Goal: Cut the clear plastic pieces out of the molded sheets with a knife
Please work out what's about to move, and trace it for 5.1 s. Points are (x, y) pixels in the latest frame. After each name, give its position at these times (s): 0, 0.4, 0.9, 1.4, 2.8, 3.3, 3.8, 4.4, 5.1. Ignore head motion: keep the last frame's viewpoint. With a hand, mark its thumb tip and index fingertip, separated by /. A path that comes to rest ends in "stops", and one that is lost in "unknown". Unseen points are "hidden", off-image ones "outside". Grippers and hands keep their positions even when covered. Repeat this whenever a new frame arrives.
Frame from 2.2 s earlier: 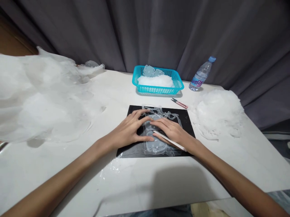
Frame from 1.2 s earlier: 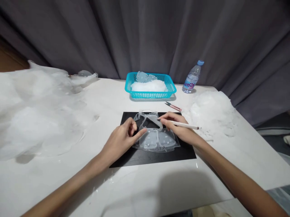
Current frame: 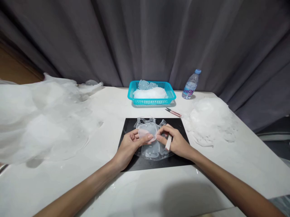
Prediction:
white craft knife: (169, 142) (168, 141) (172, 145) (171, 146) (158, 123) (174, 147) (172, 140) (196, 137) (182, 156)
clear molded plastic sheet: (154, 142) (154, 140) (154, 142) (154, 140) (158, 142) (158, 140) (157, 138) (155, 132) (155, 131)
clear rounded plastic piece: (147, 132) (147, 132) (148, 135) (148, 132) (152, 136) (148, 131) (149, 127) (146, 124) (146, 124)
left hand: (155, 136)/(152, 135) (155, 137)/(152, 136) (156, 138)/(154, 135) (154, 136)/(153, 135) (150, 136)/(147, 143) (152, 135)/(143, 125) (149, 133)/(146, 136) (156, 155)/(161, 147) (155, 160)/(166, 148)
right hand: (157, 137)/(158, 138) (157, 137)/(159, 139) (158, 139)/(160, 141) (159, 138)/(160, 140) (154, 119)/(156, 121) (168, 142)/(167, 138) (166, 136)/(170, 136) (182, 130)/(175, 134) (168, 150)/(165, 150)

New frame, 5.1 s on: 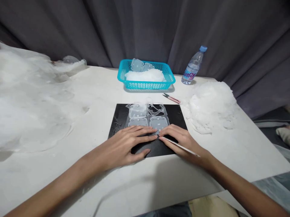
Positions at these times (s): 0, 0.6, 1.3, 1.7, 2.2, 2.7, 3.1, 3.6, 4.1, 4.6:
white craft knife: (179, 146) (180, 151) (184, 144) (185, 141) (191, 140) (186, 141) (190, 140) (182, 146) (176, 144) (181, 144)
left hand: (149, 149)/(161, 137) (150, 151)/(160, 138) (151, 152)/(159, 138) (151, 152)/(158, 137) (151, 151)/(159, 137) (152, 152)/(160, 138) (152, 152)/(160, 138) (151, 150)/(160, 138) (150, 147)/(159, 136) (154, 144)/(157, 139)
right hand: (164, 139)/(160, 140) (164, 139)/(160, 141) (168, 139)/(163, 138) (169, 139)/(164, 138) (173, 137)/(168, 137) (169, 139)/(164, 138) (173, 138)/(169, 138) (166, 140)/(163, 139) (162, 136)/(156, 132) (162, 133)/(157, 133)

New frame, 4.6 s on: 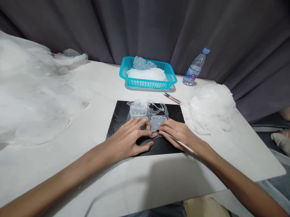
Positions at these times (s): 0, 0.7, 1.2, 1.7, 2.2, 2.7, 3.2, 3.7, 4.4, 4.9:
white craft knife: (180, 143) (177, 138) (180, 136) (178, 140) (167, 134) (182, 132) (182, 136) (159, 119) (156, 110) (155, 107)
clear molded plastic sheet: (149, 117) (147, 115) (142, 113) (145, 114) (146, 115) (147, 114) (149, 117) (144, 120) (146, 119) (143, 116)
clear rounded plastic piece: (158, 122) (154, 120) (149, 119) (150, 124) (152, 128) (152, 129) (150, 135) (147, 136) (146, 133) (149, 132)
left hand: (153, 143)/(155, 137) (150, 118)/(153, 126) (151, 118)/(153, 121) (157, 126)/(155, 129) (163, 130)/(157, 134) (157, 124)/(158, 129) (161, 132)/(156, 137) (154, 136)/(146, 135) (148, 134)/(152, 133) (149, 133)/(153, 132)
right hand: (161, 132)/(157, 131) (158, 129)/(149, 125) (166, 121)/(158, 125) (159, 130)/(158, 134) (164, 126)/(164, 128) (162, 129)/(160, 128) (167, 134)/(168, 131) (143, 128)/(151, 128) (148, 121)/(156, 123) (145, 124)/(155, 119)

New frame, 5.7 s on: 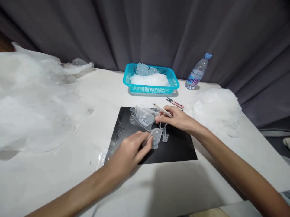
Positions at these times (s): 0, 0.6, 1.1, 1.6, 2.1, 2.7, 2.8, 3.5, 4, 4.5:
white craft knife: (163, 110) (167, 125) (162, 122) (168, 131) (169, 150) (174, 153) (175, 150) (172, 153) (168, 149) (167, 148)
clear molded plastic sheet: (146, 119) (149, 118) (149, 120) (153, 118) stops
clear rounded plastic piece: (145, 115) (153, 114) (154, 115) (157, 114) stops
clear rounded plastic piece: (155, 138) (153, 136) (159, 146) (156, 140) (157, 137) (156, 136) (155, 137) (155, 136) (149, 133) (148, 138)
left hand: (152, 139)/(151, 146) (157, 136)/(155, 132) (157, 144)/(160, 145) (150, 136)/(152, 135) (148, 141)/(153, 136) (147, 136)/(149, 134) (147, 131)/(147, 131) (150, 134)/(152, 131) (150, 134)/(151, 132) (151, 139)/(154, 135)
right hand: (155, 119)/(159, 118) (158, 129)/(160, 131) (162, 124)/(162, 128) (164, 135)/(161, 130) (165, 137)/(162, 137) (164, 134)/(162, 134) (165, 131)/(162, 132) (161, 133)/(159, 123) (158, 136)/(157, 132) (159, 135)/(158, 135)

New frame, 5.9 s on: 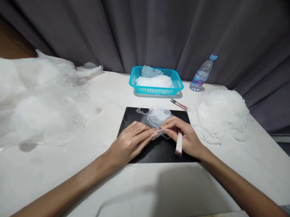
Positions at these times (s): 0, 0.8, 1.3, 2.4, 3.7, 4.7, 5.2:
white craft knife: (179, 143) (171, 140) (170, 142) (167, 140) (172, 137) (177, 134) (198, 137)
clear molded plastic sheet: (156, 118) (156, 118) (156, 118) (156, 118) (156, 118) (157, 129) (159, 129)
clear rounded plastic piece: (157, 133) (154, 136) (152, 137) (151, 141) (155, 134) (161, 116) (161, 116)
left hand: (153, 137)/(161, 134) (153, 134)/(154, 134) (156, 135)/(155, 130) (155, 136)/(156, 131) (155, 132)/(157, 134) (157, 150)/(163, 143) (154, 166)/(163, 144)
right hand: (164, 131)/(163, 132) (163, 130)/(163, 132) (161, 135)/(161, 135) (160, 135)/(160, 136) (165, 127)/(165, 130) (165, 123)/(160, 125) (197, 134)/(173, 133)

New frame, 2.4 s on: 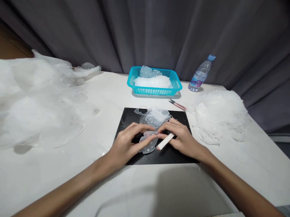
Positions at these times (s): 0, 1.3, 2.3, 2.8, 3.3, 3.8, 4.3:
white craft knife: (165, 141) (170, 138) (175, 135) (196, 138) (187, 151) (184, 157) (182, 159)
clear molded plastic sheet: (155, 118) (155, 118) (155, 130) (158, 130) (160, 129) stops
clear rounded plastic piece: (148, 142) (153, 135) (159, 117) stops
left hand: (152, 137)/(154, 132) (153, 133)/(155, 135) (155, 152)/(161, 144) (152, 167)/(161, 145) (156, 158)/(165, 144) (154, 163)/(163, 144) (154, 163)/(163, 147)
right hand: (158, 136)/(158, 137) (163, 128)/(163, 131) (163, 124)/(158, 126) (195, 136)/(171, 134) (168, 143)/(165, 144) (165, 147)/(163, 148) (163, 147)/(160, 148)

